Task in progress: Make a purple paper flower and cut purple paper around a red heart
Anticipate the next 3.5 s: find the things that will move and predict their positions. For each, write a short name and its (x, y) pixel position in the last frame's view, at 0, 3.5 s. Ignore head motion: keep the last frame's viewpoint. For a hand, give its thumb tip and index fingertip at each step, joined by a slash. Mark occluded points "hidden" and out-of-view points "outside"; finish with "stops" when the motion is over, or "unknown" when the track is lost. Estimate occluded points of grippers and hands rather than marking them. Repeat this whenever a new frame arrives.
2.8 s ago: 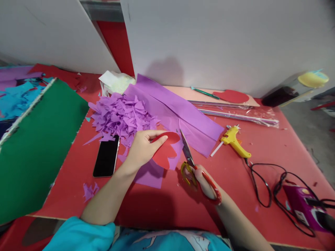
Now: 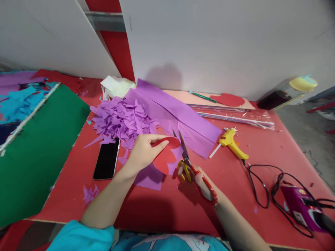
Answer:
red heart template with purple paper backing: (166, 155) (170, 161)
left hand: (168, 141)/(170, 137) (172, 147)/(176, 142)

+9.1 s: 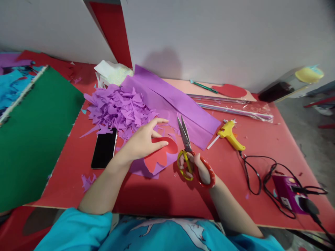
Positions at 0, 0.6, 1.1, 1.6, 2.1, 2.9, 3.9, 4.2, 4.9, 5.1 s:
scissors with red and yellow handles: (189, 153) (197, 148) (205, 149) (207, 149) (205, 149) (201, 150) (202, 150) (202, 151) (198, 150) (197, 150)
red heart template with purple paper backing: (160, 154) (168, 158) (177, 164) (174, 147) (175, 151) (171, 155) (171, 155) (172, 155) (169, 153) (166, 149)
left hand: (168, 142)/(168, 123) (174, 147)/(177, 129) (175, 157)/(178, 155) (170, 145)/(166, 142) (172, 151)/(167, 147) (173, 154)/(170, 153) (174, 155)/(173, 152) (174, 155)/(172, 153) (169, 151)/(166, 153) (166, 147)/(162, 151)
right hand: (197, 153)/(183, 166) (184, 157)/(182, 154) (184, 154)/(190, 152) (187, 151)/(195, 151) (185, 151)/(193, 152) (182, 154)/(188, 154) (183, 153)/(189, 153) (183, 153)/(189, 153) (186, 153)/(184, 149) (186, 154)/(183, 151)

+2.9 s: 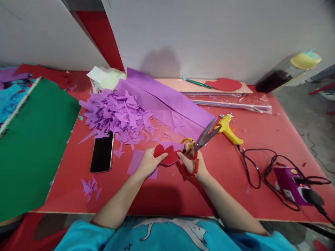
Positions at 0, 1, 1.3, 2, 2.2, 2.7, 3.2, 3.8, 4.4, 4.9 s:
scissors with red and yellow handles: (196, 148) (197, 148) (197, 148) (193, 148) (191, 148) (188, 149) (191, 148) (207, 146) stops
red heart template with purple paper backing: (167, 154) (167, 155) (167, 155) (164, 152) (161, 149) (168, 134) (173, 137) (177, 146) stops
left hand: (169, 154)/(167, 153) (169, 154)/(169, 152) (170, 154)/(168, 153) (164, 150)/(162, 153) (160, 147)/(157, 151) (167, 131)/(163, 136) (169, 136)/(171, 136) (173, 144)/(178, 131) (170, 143)/(180, 148) (169, 146)/(179, 146)
right hand: (178, 153)/(184, 153) (179, 152)/(185, 151) (179, 152)/(185, 151) (181, 151)/(180, 147) (181, 153)/(178, 150) (180, 161)/(176, 147) (188, 154)/(179, 149) (186, 148)/(188, 145) stops

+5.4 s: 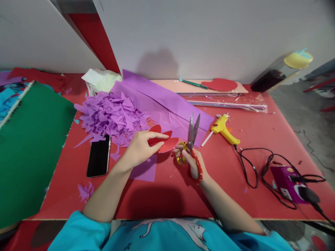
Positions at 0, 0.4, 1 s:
scissors with red and yellow handles: (190, 149) (184, 149) (178, 150)
red heart template with purple paper backing: (163, 139) (155, 133) (161, 136)
left hand: (162, 142)/(168, 138) (154, 138)/(159, 129) (159, 140)/(165, 132)
right hand: (181, 150)/(176, 149) (179, 158)/(172, 149) (179, 160)/(166, 150)

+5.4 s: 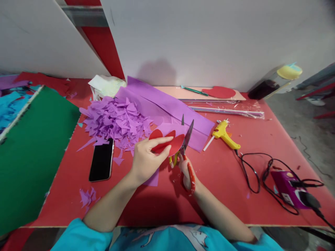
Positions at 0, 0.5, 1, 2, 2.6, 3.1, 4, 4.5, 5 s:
scissors with red and yellow handles: hidden hidden (183, 153) (177, 151) (177, 146) (177, 145) (180, 148) (182, 151) (182, 153)
red heart template with purple paper backing: (167, 142) (168, 141) (167, 140) (158, 135) (155, 134) (154, 134) (155, 135) stops
left hand: (167, 146)/(172, 138) (168, 146)/(171, 136) (167, 146)/(171, 136) (156, 139)/(161, 129) (156, 139)/(160, 128) (155, 138)/(159, 127) (154, 141)/(161, 127) stops

